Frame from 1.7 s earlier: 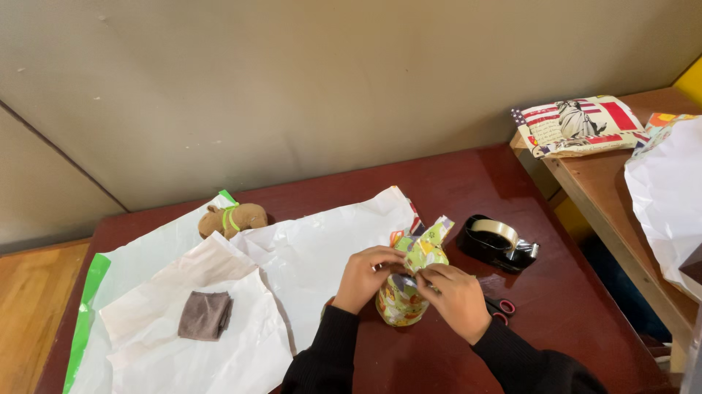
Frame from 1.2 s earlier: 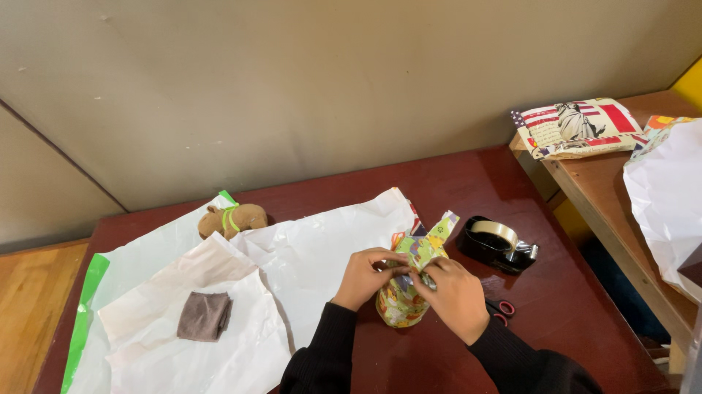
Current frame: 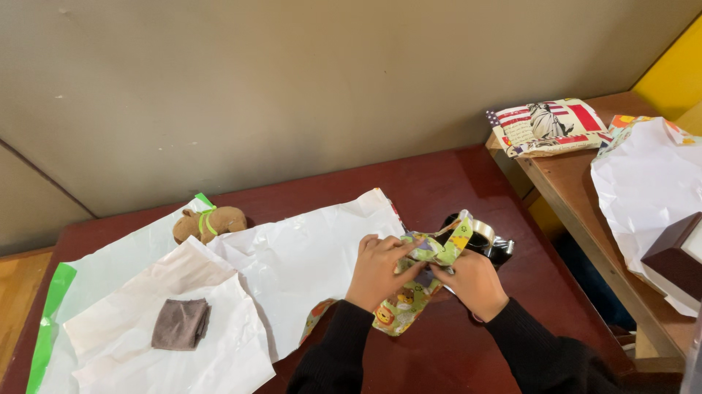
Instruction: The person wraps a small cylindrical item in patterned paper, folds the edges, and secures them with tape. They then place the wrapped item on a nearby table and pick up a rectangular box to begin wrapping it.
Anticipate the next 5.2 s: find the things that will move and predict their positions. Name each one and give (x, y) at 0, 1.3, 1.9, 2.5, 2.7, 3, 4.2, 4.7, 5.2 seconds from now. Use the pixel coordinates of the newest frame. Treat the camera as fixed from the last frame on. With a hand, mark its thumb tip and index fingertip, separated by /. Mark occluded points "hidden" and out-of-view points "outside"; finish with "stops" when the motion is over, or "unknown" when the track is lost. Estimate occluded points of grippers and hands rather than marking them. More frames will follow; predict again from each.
cylindrical gift wrapped in green animal-print paper: (412, 286) (399, 297) (393, 299) (435, 290) (438, 289) (439, 288) (429, 290) (434, 281) (435, 283)
left hand: (420, 266)/(417, 244) (423, 270)/(420, 255) (403, 241)/(411, 245) (431, 258)/(424, 255) (447, 264)/(452, 232) (445, 241)/(456, 227) (433, 258)/(456, 235) (436, 292)/(414, 250) (436, 296)/(409, 249)
right hand: (435, 268)/(438, 265) (420, 283)/(425, 273) (400, 296)/(413, 294) (454, 292)/(449, 275) (461, 293)/(458, 279) (465, 298)/(460, 282) (449, 300)/(454, 290) (454, 309)/(446, 294) (461, 305)/(451, 292)

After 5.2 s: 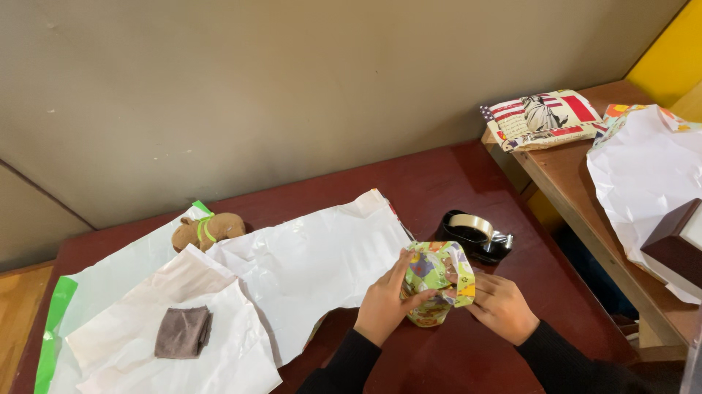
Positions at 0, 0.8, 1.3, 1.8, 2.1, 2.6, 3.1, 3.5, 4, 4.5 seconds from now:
cylindrical gift wrapped in green animal-print paper: (434, 281) (436, 283) (435, 278) (434, 275) (437, 277) (444, 273) stops
left hand: (436, 295)/(407, 249) (438, 295)/(420, 270) (444, 309)/(433, 287) (438, 291)/(431, 277) (441, 283)/(436, 267) (454, 284)/(448, 267) stops
right hand: (461, 302)/(451, 290) (462, 310)/(449, 288) (458, 308)/(453, 279) (529, 245)/(527, 236) (502, 239)/(507, 234) (498, 244)/(505, 241) (500, 240)/(509, 243) (501, 237)/(510, 236) (503, 236)/(513, 240) (522, 239)/(514, 241)

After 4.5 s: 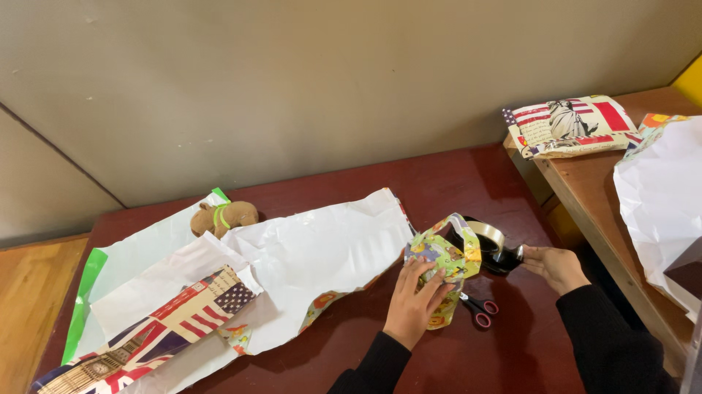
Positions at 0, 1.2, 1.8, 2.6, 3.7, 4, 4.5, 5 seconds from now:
cylindrical gift wrapped in green animal-print paper: (441, 275) (441, 276) (441, 275) (443, 278) (451, 287) stops
left hand: (447, 287)/(442, 270) (448, 288)/(442, 270) (448, 288)/(443, 270) (452, 292)/(447, 276) (464, 322)/(467, 303) (465, 324)/(466, 304) (468, 325)/(466, 307) (464, 322)/(472, 306)
right hand: (532, 247)/(523, 249) (545, 253)/(532, 257) (529, 254)/(522, 258) (547, 272)/(544, 270) (488, 304)/(492, 308) (486, 306)/(491, 310) stops

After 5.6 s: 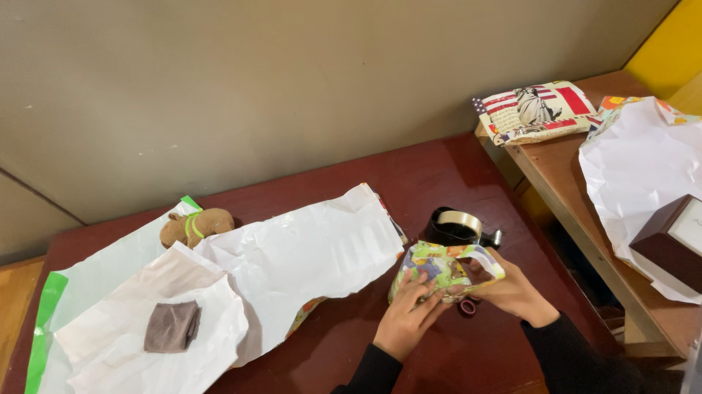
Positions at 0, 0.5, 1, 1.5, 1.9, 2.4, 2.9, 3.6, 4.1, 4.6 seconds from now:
cylindrical gift wrapped in green animal-print paper: (435, 275) (414, 269) (409, 275) (412, 278) (411, 278) (411, 275) (414, 264) (413, 242) (414, 236) (414, 236)
left hand: (444, 306)/(441, 290) (419, 283)/(420, 268) (415, 283)/(408, 258) (402, 212)/(404, 201) (395, 215)/(391, 199) (400, 242)/(396, 226) (419, 269)/(405, 239) (401, 215)/(368, 202) (458, 247)/(462, 215) (458, 233)/(462, 216)
right hand: (456, 288)/(464, 258) (441, 263)/(441, 259) (430, 266)/(434, 244) (427, 266)/(432, 241) (426, 266)/(434, 243) (429, 256)/(434, 241) (501, 222)/(502, 219) (489, 240)/(494, 237) (492, 235)/(495, 233) (514, 239)/(519, 247)

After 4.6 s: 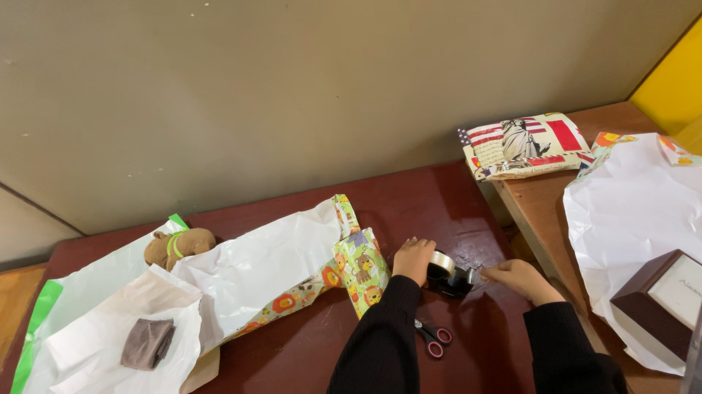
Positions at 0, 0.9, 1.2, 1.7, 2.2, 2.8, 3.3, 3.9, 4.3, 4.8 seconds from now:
cylindrical gift wrapped in green animal-print paper: (362, 270) (362, 270) (362, 270) (362, 270) (362, 270) (373, 296) (365, 305) (349, 301) (347, 303) (343, 306)
left hand: (426, 265)/(429, 248) (425, 277)/(429, 249) (427, 282)/(429, 246) (439, 281)/(433, 273) (371, 271)/(370, 269) (324, 264)/(325, 259) (358, 302)/(327, 277) (362, 321)/(335, 310) (353, 328)/(339, 313) (343, 324)/(343, 325)
right hand: (483, 275)/(492, 281) (475, 278)/(476, 287) (502, 266)/(499, 273) (443, 273)/(437, 264) (394, 279)/(417, 220) (371, 300)/(384, 235) (368, 324)/(389, 269) (370, 321)/(372, 285) (373, 324)/(375, 294) (366, 328)/(368, 299)

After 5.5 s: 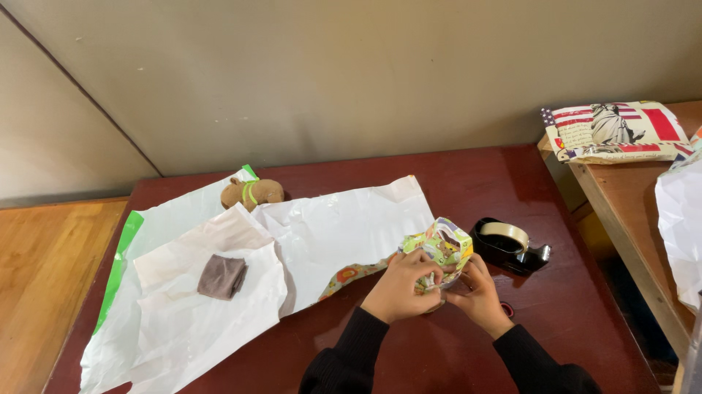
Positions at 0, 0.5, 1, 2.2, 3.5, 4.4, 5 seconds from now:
cylindrical gift wrapped in green animal-print paper: (437, 262) (436, 261) (437, 262) (438, 262) (437, 271) (460, 282) (479, 265)
left hand: (437, 295)/(434, 286) (438, 300)/(437, 288) (439, 289)/(436, 272) (447, 293)/(448, 278) (444, 298)/(449, 284) (386, 278)/(402, 265) (442, 225)/(435, 188)
right hand: (439, 293)/(445, 263) (441, 295)/(447, 263) (442, 296)/(448, 264) (446, 295)/(454, 265) (440, 301)/(454, 257) (461, 198)/(472, 221) (474, 174)/(516, 197)

